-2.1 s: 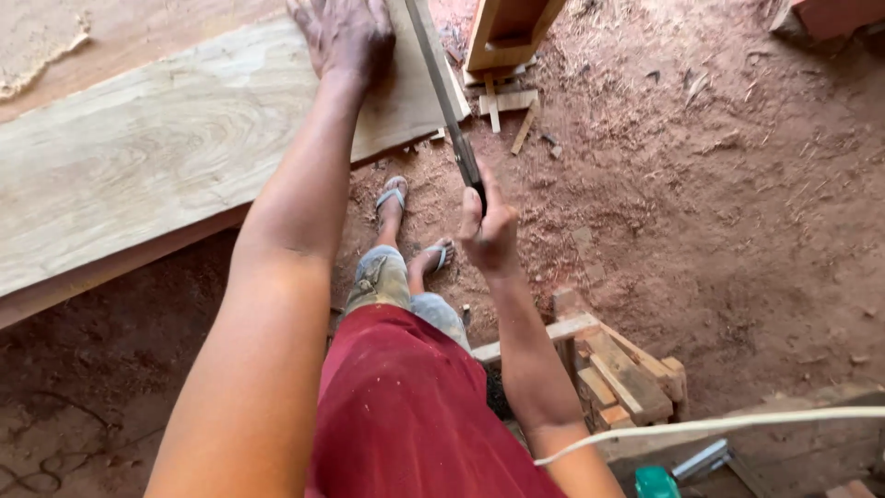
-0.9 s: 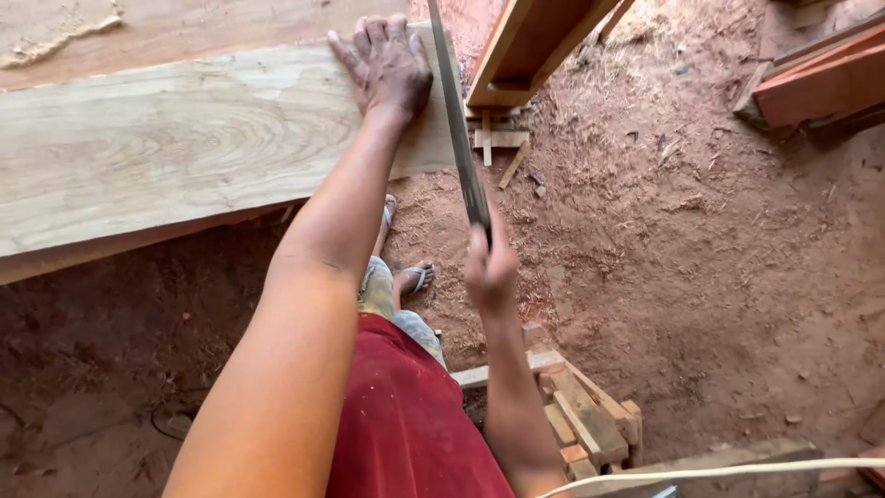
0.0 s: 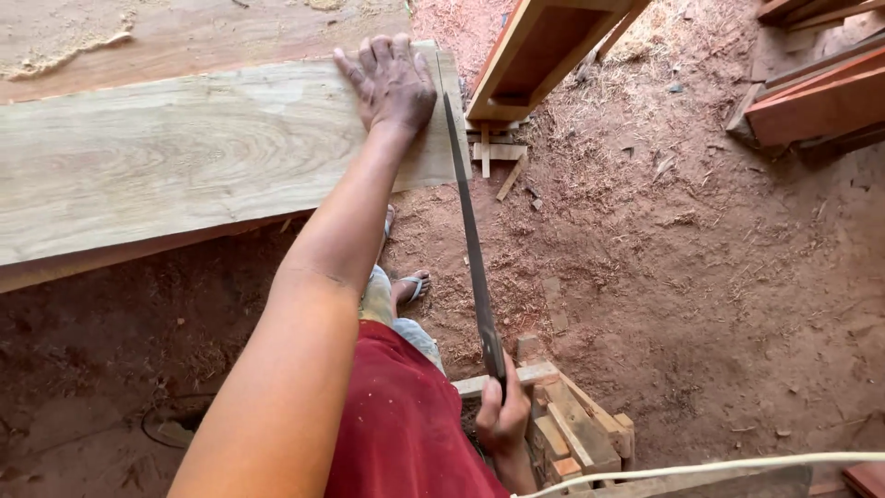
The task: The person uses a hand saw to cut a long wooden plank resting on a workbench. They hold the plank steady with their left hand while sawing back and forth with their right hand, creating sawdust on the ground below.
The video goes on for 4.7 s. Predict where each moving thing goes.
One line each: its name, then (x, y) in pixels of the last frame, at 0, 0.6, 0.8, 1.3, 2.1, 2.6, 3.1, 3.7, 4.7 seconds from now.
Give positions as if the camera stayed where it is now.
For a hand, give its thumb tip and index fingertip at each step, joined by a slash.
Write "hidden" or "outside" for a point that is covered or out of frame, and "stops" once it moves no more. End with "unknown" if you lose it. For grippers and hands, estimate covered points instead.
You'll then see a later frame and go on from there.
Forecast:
hand saw with black handle: (473, 249) (471, 238) (442, 73) (452, 146) (437, 94) (454, 156) (452, 133) (480, 294) (448, 116)
long pale wooden plank: (214, 152) (215, 154) (210, 152) (211, 153) (199, 140) (186, 145) (207, 147) (212, 158) (198, 159)
left hand: (416, 61)/(407, 50) (415, 61)/(403, 52) (413, 60)/(404, 50) (410, 61)/(402, 49) (404, 44)/(391, 34) (412, 62)/(399, 48) (411, 56)/(396, 42) (417, 57)/(392, 34) (411, 58)/(402, 49)
right hand: (495, 371)/(500, 339) (492, 356)/(495, 324) (461, 165)/(466, 136) (476, 269)/(479, 237) (461, 196)/(474, 168) (474, 282)/(481, 250) (469, 226)/(477, 196) (503, 425)/(510, 394) (470, 221)/(481, 188)

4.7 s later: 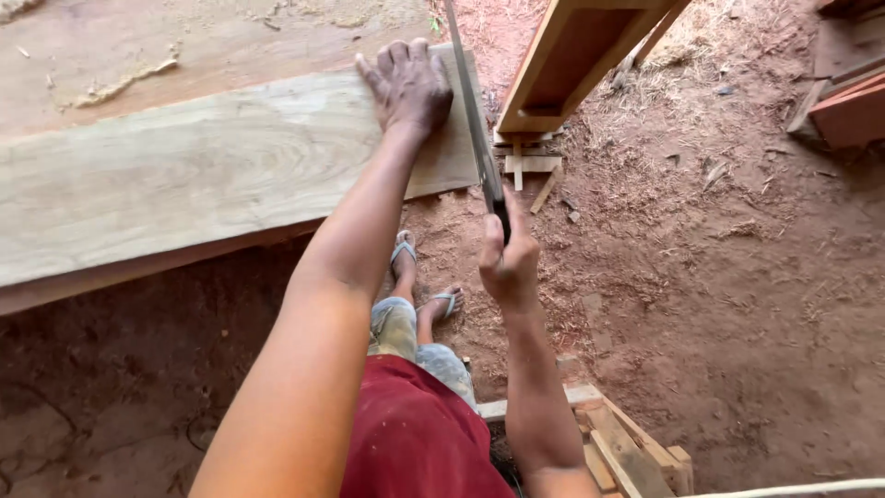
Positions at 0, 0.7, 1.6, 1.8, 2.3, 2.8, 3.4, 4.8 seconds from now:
hand saw with black handle: (472, 111) (477, 108) (477, 134) (484, 168) (455, 28) (470, 108) (479, 158) (467, 90)
long pale wooden plank: (232, 166) (245, 162) (241, 157) (243, 157) (225, 147) (229, 160) (230, 158) (237, 163)
left hand: (436, 59)/(427, 51) (434, 56)/(427, 52) (429, 40)/(416, 34) (426, 44)/(416, 43) (428, 48)/(416, 44) (432, 45)/(411, 26) (431, 49)/(409, 25) (429, 55)/(416, 47)
right hand: (497, 220)/(509, 186) (495, 211)/(505, 181) (506, 246)/(516, 212) (512, 308)/(519, 270) (476, 143)/(488, 114) (497, 242)/(490, 223) (506, 282)/(514, 248) (489, 195)/(495, 163)

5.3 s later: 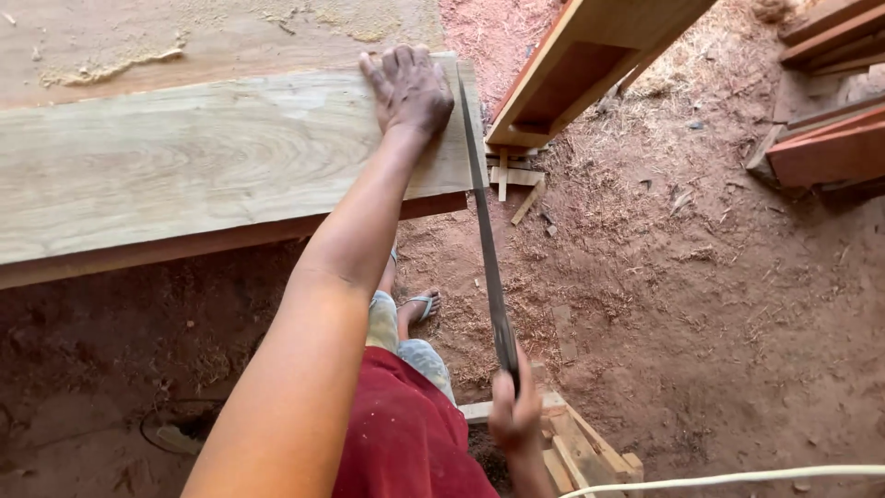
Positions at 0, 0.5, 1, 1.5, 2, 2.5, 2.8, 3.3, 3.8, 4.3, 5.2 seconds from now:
hand saw with black handle: (485, 232) (486, 227) (471, 127) (466, 97) (501, 110) (513, 151) (511, 230) (501, 126) (488, 92) (490, 117) (484, 143)
long pale wooden plank: (235, 155) (237, 159) (236, 155) (233, 147) (261, 164) (267, 157) (262, 162) (244, 164) (183, 189) (171, 178) (240, 185)
left hand: (433, 75)/(423, 64) (431, 70)/(422, 63) (429, 61)/(419, 50) (432, 64)/(420, 56) (464, 93)/(460, 81) (472, 88)/(460, 80) (469, 87)/(457, 77) (467, 85)/(457, 72) (473, 82)/(458, 74) (461, 99)/(448, 94) (459, 99)/(449, 101)
right hand: (504, 365)/(509, 333) (508, 366)/(517, 333) (489, 240)/(498, 208) (483, 206)/(492, 180) (515, 224)/(523, 197) (523, 274)/(529, 243) (528, 354)/(535, 322) (534, 244)/(536, 209) (497, 218)/(496, 217) (492, 245)/(493, 247) (492, 255)/(500, 229)

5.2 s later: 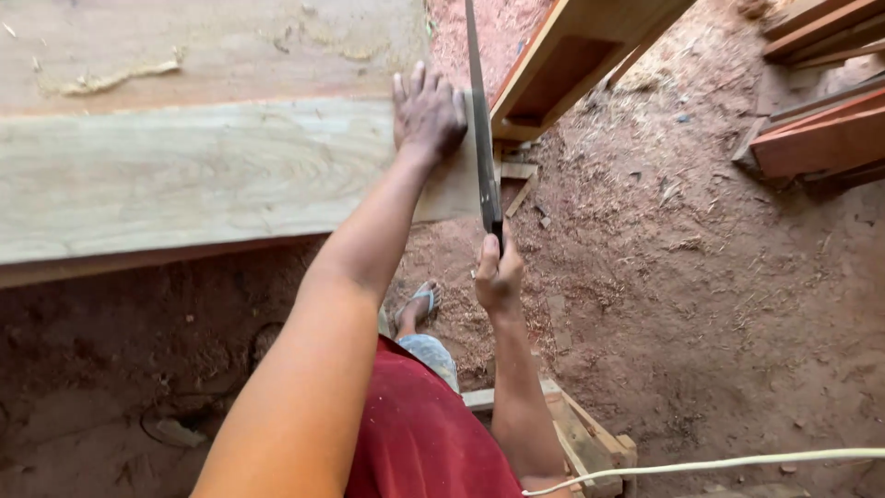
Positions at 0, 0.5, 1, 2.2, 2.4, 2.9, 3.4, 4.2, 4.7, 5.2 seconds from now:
hand saw with black handle: (483, 131) (491, 224) (486, 162) (494, 259) (491, 181) (494, 242) (491, 138) (489, 212) (489, 134) (481, 96)
long pale wooden plank: (252, 173) (280, 161) (269, 166) (277, 171) (276, 172) (277, 172) (263, 175) (252, 182) (256, 177) (244, 177)
left hand: (458, 90)/(449, 92) (450, 103)/(448, 119) (452, 95)/(444, 89) (450, 92)/(440, 88) (454, 92)/(445, 79) (453, 92)/(439, 92) (452, 92)/(439, 89) (451, 98)/(439, 95) stops
right hand: (491, 236)/(498, 213) (503, 340)/(506, 316) (497, 249)/(498, 229) (511, 394)/(512, 364) (499, 282)/(499, 256) (510, 374)/(512, 344) (496, 224)/(499, 200) (503, 335)/(505, 309) (499, 243)/(502, 216) (494, 186)/(496, 166)

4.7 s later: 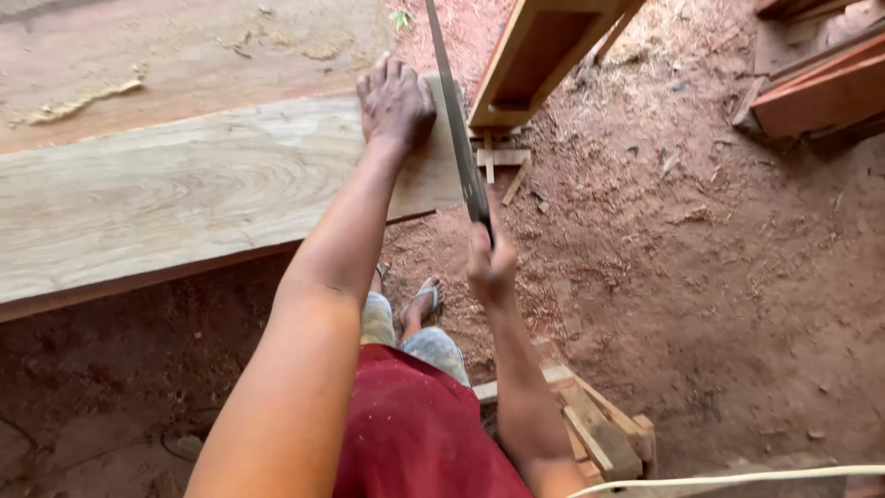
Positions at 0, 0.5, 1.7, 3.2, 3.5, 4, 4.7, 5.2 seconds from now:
hand saw with black handle: (455, 118) (441, 77) (452, 105) (476, 225) (456, 114) (465, 141) (461, 127) (475, 217)
long pale wooden plank: (221, 187) (209, 188) (219, 183) (235, 172) (226, 166) (236, 185) (214, 166) (232, 175)
left hand: (419, 82)/(409, 84) (418, 78)/(409, 83) (418, 78)/(409, 79) (415, 72)/(409, 72) (414, 68)/(402, 59) (414, 70)/(402, 69) (412, 64)/(401, 63) (410, 71)/(403, 73)
right hand: (477, 232)/(480, 203) (465, 172)/(468, 150) (475, 202)/(481, 167) (506, 349)/(502, 320) (471, 206)/(478, 178) (478, 229)/(478, 207) (485, 243)/(479, 221) (505, 343)/(507, 311)

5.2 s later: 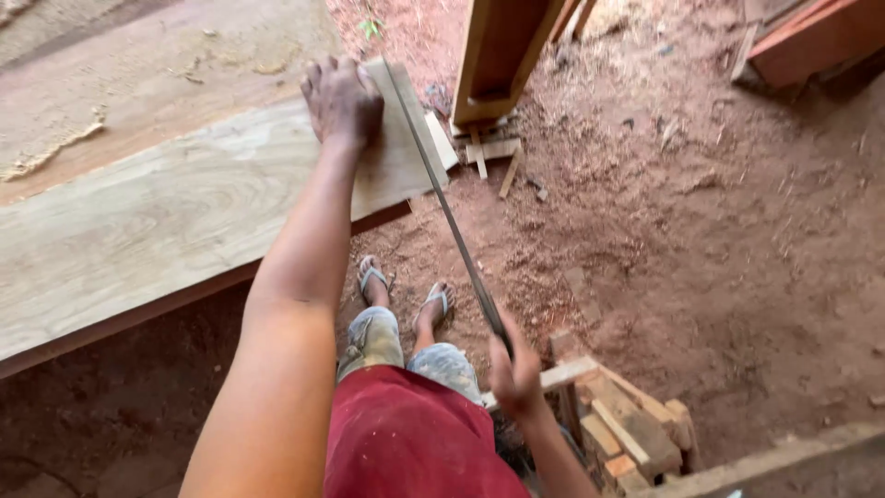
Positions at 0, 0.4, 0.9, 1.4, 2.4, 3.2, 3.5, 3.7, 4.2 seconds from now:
hand saw with black handle: (448, 214) (385, 68) (406, 108) (440, 190) (442, 191) (502, 133) (510, 255) (507, 238) (510, 309)
long pale wooden plank: (201, 208) (180, 211) (198, 204) (206, 210) (193, 210) (179, 213) (183, 213) (186, 209) (184, 204)
right hand: (496, 340)/(496, 307) (425, 161)/(432, 137) (452, 225)/(449, 198) (484, 300)/(482, 270) (489, 304)/(487, 274) (534, 273)/(530, 244) (530, 345)/(536, 323) (530, 342)/(535, 316) (517, 329)/(511, 299)

